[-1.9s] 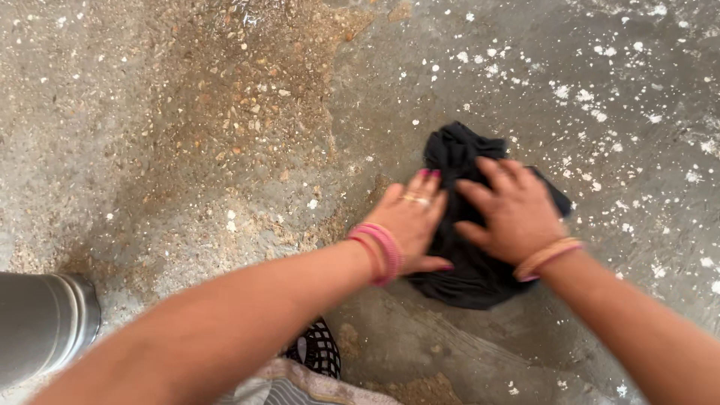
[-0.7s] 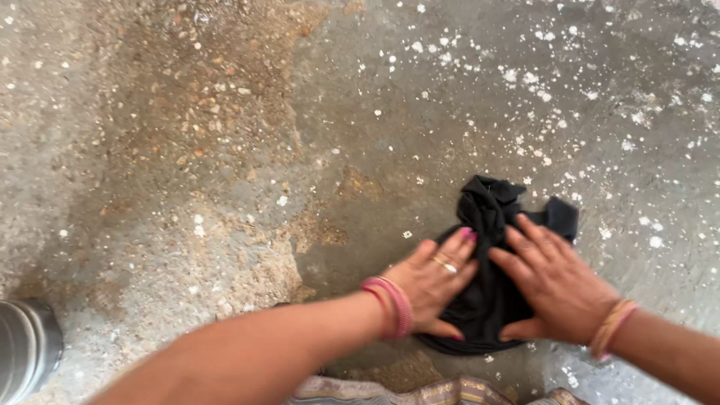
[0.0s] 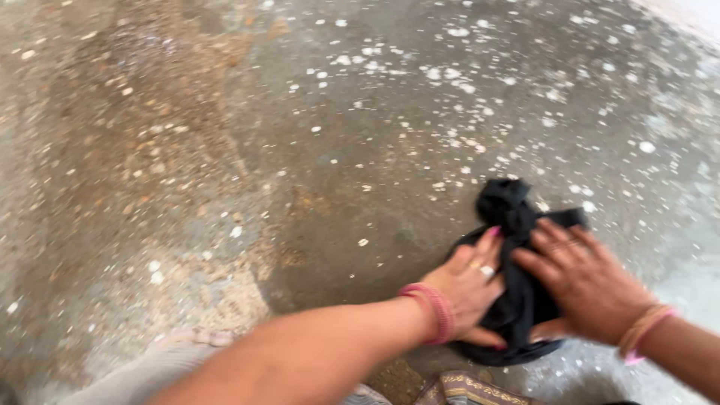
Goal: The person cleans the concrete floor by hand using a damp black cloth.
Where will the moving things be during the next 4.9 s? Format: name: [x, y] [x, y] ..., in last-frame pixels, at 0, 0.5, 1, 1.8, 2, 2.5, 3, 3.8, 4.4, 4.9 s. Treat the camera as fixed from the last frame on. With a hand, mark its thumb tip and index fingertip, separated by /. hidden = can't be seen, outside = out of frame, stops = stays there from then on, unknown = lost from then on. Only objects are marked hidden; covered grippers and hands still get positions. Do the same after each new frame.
black cloth: [518, 276] [593, 223] [511, 223] [548, 230] [620, 224] [642, 249] [669, 241] [706, 220] [589, 232] [546, 183]
left hand: [497, 347]/[492, 267] [565, 286]/[571, 206] [478, 247]/[489, 170] [523, 264]/[548, 175] [586, 262]/[603, 182] [638, 262]/[636, 200] [668, 240]/[646, 191] [560, 134]/[541, 136] [505, 160]/[491, 136] [430, 148]/[435, 140]
right hand: [532, 333]/[517, 245] [589, 280]/[603, 192] [496, 236]/[521, 159] [542, 259]/[578, 171] [617, 259]/[679, 177] [587, 294]/[642, 210] outside [690, 174]/outside [488, 248]/[491, 195] [441, 162]/[470, 111]

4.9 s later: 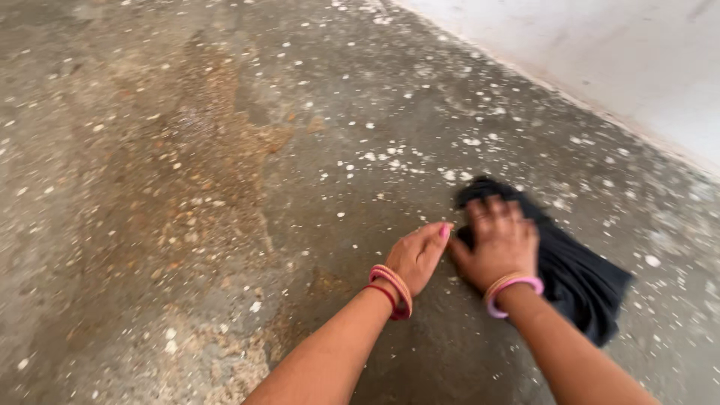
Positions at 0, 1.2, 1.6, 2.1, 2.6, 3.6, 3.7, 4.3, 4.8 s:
black cloth: [546, 264] [420, 316] [404, 284] [403, 336] [383, 309] [369, 327] [372, 344] [334, 347] [331, 315]
left hand: [444, 230]/[447, 224] [334, 206]/[350, 211] [309, 223]/[324, 226] [322, 228]/[331, 234] [326, 236]/[335, 239] [319, 236]/[327, 243] [307, 235]/[319, 241] [259, 236]/[279, 242] [291, 239]/[304, 242]
right hand: [453, 242]/[476, 202] outside/[354, 381] [347, 336]/[334, 279] outside/[369, 402] outside/[292, 351] outside/[284, 394] outside outside [289, 381]/[265, 365]

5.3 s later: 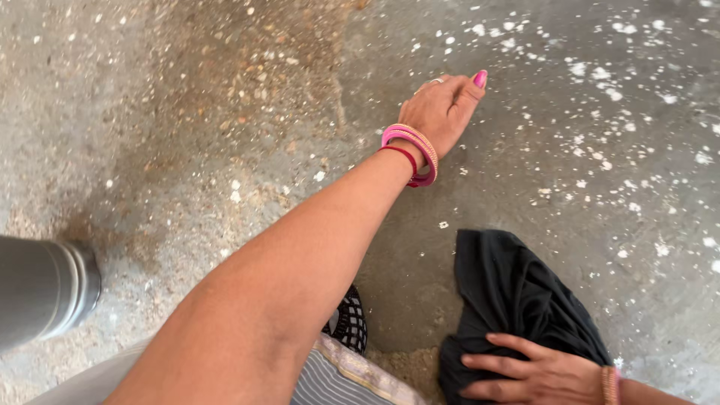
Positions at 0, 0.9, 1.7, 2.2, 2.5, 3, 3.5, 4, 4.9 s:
black cloth: [520, 321] [542, 269] [567, 204] outside [640, 100] [711, 91] outside outside outside
left hand: [480, 81]/[473, 98] [544, 111]/[519, 130] [560, 70]/[545, 77] [539, 90]/[511, 48] [525, 93]/[512, 48] [522, 87]/[511, 34] [522, 76]/[513, 28] [528, 73]/[519, 22] [566, 72]/[552, 15]
right hand: outside/[469, 396] [518, 342]/[495, 319] [483, 253]/[464, 221] [686, 90]/[716, 59] [541, 89]/[532, 47] [605, 52]/[630, 18] outside outside outside

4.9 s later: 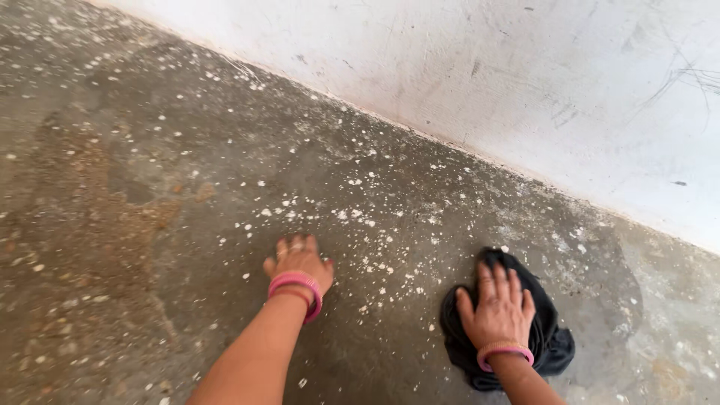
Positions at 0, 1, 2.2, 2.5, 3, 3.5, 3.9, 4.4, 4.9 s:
black cloth: [505, 324] [521, 352] [519, 258] [517, 254] [521, 255] [535, 365] outside outside outside
left hand: [329, 262]/[307, 233] [544, 286]/[567, 266] [479, 328]/[448, 253] [497, 340]/[449, 255] [486, 325]/[447, 256] [415, 387]/[412, 339] outside outside outside
right hand: [460, 293]/[485, 263] [589, 321]/[583, 300] [493, 261]/[494, 226] [491, 259]/[494, 224] [493, 261]/[496, 224] [487, 402]/[480, 352] outside outside outside

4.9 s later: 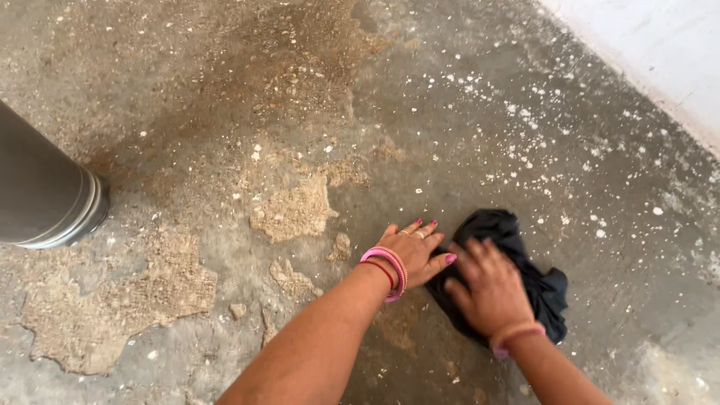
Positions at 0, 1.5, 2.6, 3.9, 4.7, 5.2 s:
black cloth: [498, 279] [463, 246] [528, 277] [693, 325] [709, 353] [691, 362]
left hand: [450, 262]/[437, 237] [586, 236]/[584, 239] [560, 305]/[540, 263] [671, 282]/[641, 263] [620, 335]/[616, 285] [606, 322]/[608, 294]
right hand: [448, 288]/[453, 250] [459, 252]/[459, 228] [678, 318]/[644, 287] [640, 325]/[657, 285] [678, 348]/[677, 304] [661, 367]/[650, 318]

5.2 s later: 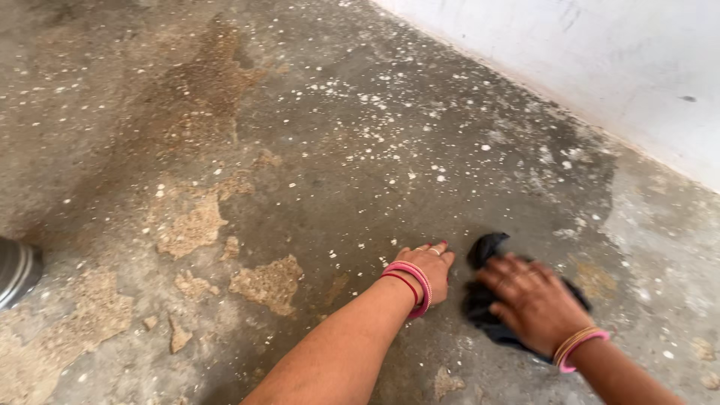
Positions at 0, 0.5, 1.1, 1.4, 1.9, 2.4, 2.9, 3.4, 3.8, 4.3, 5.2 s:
black cloth: [518, 298] [506, 307] [504, 297] [484, 304] [389, 279] [419, 313] [394, 290] [396, 311] [350, 268] [343, 255] [392, 266]
left hand: [437, 278]/[447, 255] [437, 283]/[446, 266] [551, 321]/[513, 262] [491, 317]/[479, 269] [418, 297]/[392, 253] [424, 332]/[417, 282] [426, 306]/[404, 263] [392, 318]/[383, 275] [357, 277]/[338, 242] [353, 258]/[337, 225] [424, 292]/[406, 249]
right hand: [492, 308]/[482, 268] [465, 327]/[452, 283] [542, 282]/[544, 243] [528, 281]/[513, 238] [487, 268]/[466, 228] [473, 290]/[449, 254] [487, 270]/[464, 235] [477, 269]/[452, 233] [478, 269]/[455, 236] [473, 277]/[448, 240] [512, 273]/[494, 236]

